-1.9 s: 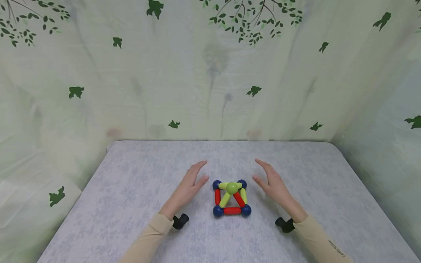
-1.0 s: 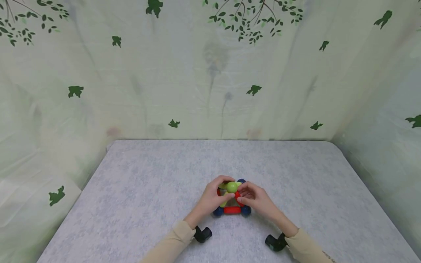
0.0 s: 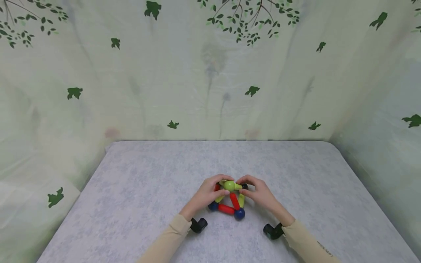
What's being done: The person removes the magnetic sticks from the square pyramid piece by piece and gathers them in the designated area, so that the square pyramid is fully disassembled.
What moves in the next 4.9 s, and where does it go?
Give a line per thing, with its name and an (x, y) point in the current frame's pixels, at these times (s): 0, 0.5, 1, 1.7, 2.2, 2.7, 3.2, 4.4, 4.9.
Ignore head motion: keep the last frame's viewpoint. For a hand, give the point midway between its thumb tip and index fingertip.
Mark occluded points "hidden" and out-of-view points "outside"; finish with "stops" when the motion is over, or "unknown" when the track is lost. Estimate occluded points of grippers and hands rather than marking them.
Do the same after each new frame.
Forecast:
green magnetic ball: (230, 186) (232, 184) (230, 182) (229, 184) (228, 184) (230, 184) (231, 184) (216, 160) (218, 155)
red magnetic stick: (235, 202) (222, 199) (218, 198) (218, 188) (219, 184) stops
green magnetic stick: (238, 187) (238, 195) (235, 198) (229, 202) (219, 201) stops
green magnetic stick: (220, 198) (223, 184) (222, 183) hidden hidden hidden hidden (236, 188) (236, 188)
green magnetic stick: (223, 183) (238, 182) (238, 183) (237, 188) (234, 193) (236, 198) (236, 204) stops
blue magnetic ball: (239, 214) (217, 209) (214, 207) hidden hidden hidden (214, 187) stops
red magnetic stick: (226, 210) (216, 192) (218, 188) hidden hidden hidden hidden (227, 188) (227, 188)
green magnetic stick: (241, 200) (231, 208) (227, 208) (219, 207) hidden hidden hidden (214, 199) (214, 199)
blue magnetic ball: (245, 188) (245, 208) (241, 211) (231, 214) (217, 212) (216, 212) stops
green magnetic stick: hidden hidden hidden (238, 201) (229, 206) (229, 209) (229, 213) stops
blue magnetic ball: hidden (241, 180) (242, 182) (244, 190) (242, 203) (242, 207) (242, 213) stops
red magnetic stick: (217, 188) hidden hidden hidden (237, 189) (239, 193) (241, 199) stops
blue magnetic ball: (213, 206) hidden hidden hidden (232, 178) (237, 181) (238, 182) (240, 186) (241, 186)
left hand: (226, 186) (227, 184) (228, 184) (226, 184) (226, 184) (227, 185) (227, 185) (212, 160) (213, 155)
right hand: (231, 185) (232, 194) (229, 196) (231, 187) (228, 193) (231, 192) (228, 181) (231, 186) (231, 186)

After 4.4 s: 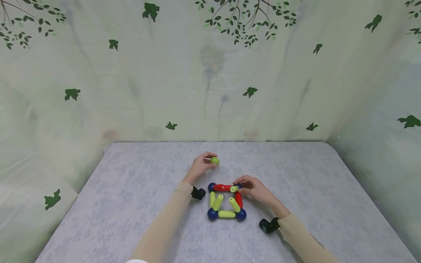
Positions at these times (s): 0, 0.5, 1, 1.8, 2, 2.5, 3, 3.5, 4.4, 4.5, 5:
red magnetic stick: (220, 188) (220, 188) (220, 188) (219, 187) (219, 186) (215, 179) (188, 167) (183, 161) stops
left hand: (210, 161) (211, 156) (209, 154) (214, 186) (216, 187) (211, 179) (185, 167) (179, 161) (211, 198) (214, 203) (213, 201)

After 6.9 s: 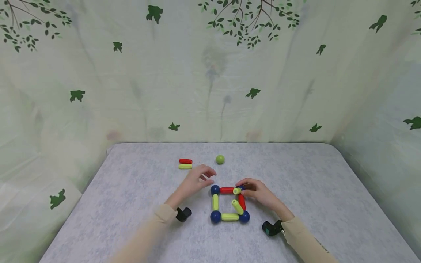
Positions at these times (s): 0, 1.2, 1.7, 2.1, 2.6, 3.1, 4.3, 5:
green magnetic stick: (237, 191) (210, 182) (186, 171) stops
green magnetic stick: (237, 207) (237, 207) (237, 207) (237, 207) (237, 207) (236, 210) (185, 173) hidden
left hand: (209, 178) (201, 181) (176, 171) (175, 168) (209, 190) (230, 209) (177, 174) (193, 179)

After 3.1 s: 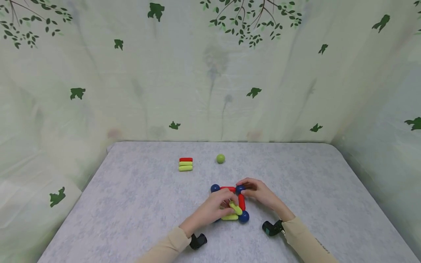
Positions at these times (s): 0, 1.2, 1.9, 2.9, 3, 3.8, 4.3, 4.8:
green magnetic stick: (236, 209) (185, 172) hidden (186, 172) stops
blue magnetic ball: (215, 188) (215, 188) (215, 188) (217, 190) (218, 189) (216, 167) (220, 165) (222, 167)
left hand: (230, 208) (177, 173) (193, 178) (213, 190) (214, 190) (212, 166) (214, 164) (214, 174)

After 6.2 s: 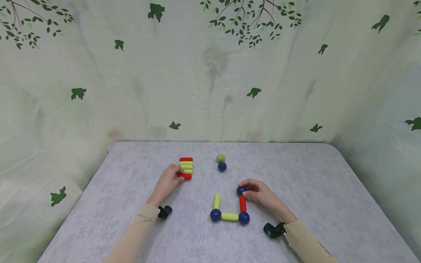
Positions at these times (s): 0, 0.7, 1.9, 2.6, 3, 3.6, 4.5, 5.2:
green magnetic stick: (217, 202) (217, 202) (189, 182) (187, 180) stops
blue magnetic ball: (216, 215) (216, 215) (216, 215) (216, 215) (218, 219) (215, 200) (213, 164) (212, 165)
left hand: (179, 176) (205, 193) (183, 183) (186, 185) (215, 220) (213, 201) (209, 163) (223, 205)

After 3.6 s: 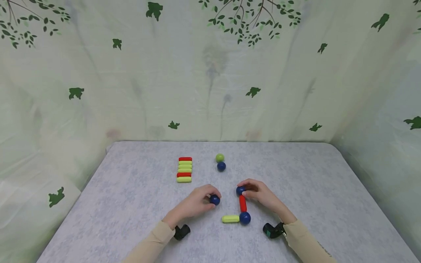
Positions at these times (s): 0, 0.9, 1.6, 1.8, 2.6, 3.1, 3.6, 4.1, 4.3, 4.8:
blue magnetic ball: (214, 199) (213, 164) stops
green magnetic stick: (230, 218) (230, 218) (230, 218) (231, 219) (214, 203) (185, 186) stops
blue magnetic ball: (245, 218) (245, 218) (245, 218) (245, 218) (245, 218) (234, 215) (227, 215) (222, 209) (223, 209) (218, 193)
red magnetic stick: (243, 204) (243, 204) (243, 204) (243, 204) (243, 204) (240, 204) (238, 207) (236, 207) stops
blue magnetic ball: (241, 191) (240, 191) (240, 191) (241, 191) (241, 191) (245, 192) (248, 199) (248, 201) (248, 202) (247, 205)
left hand: (212, 201) (208, 163) (222, 205) (229, 222) (209, 203) (178, 186) (176, 184) (214, 210) (219, 211) (215, 194)
right hand: (234, 189) (234, 189) (233, 189) (234, 189) (234, 189) (237, 190) (240, 196) (240, 199) (240, 201) (238, 204)

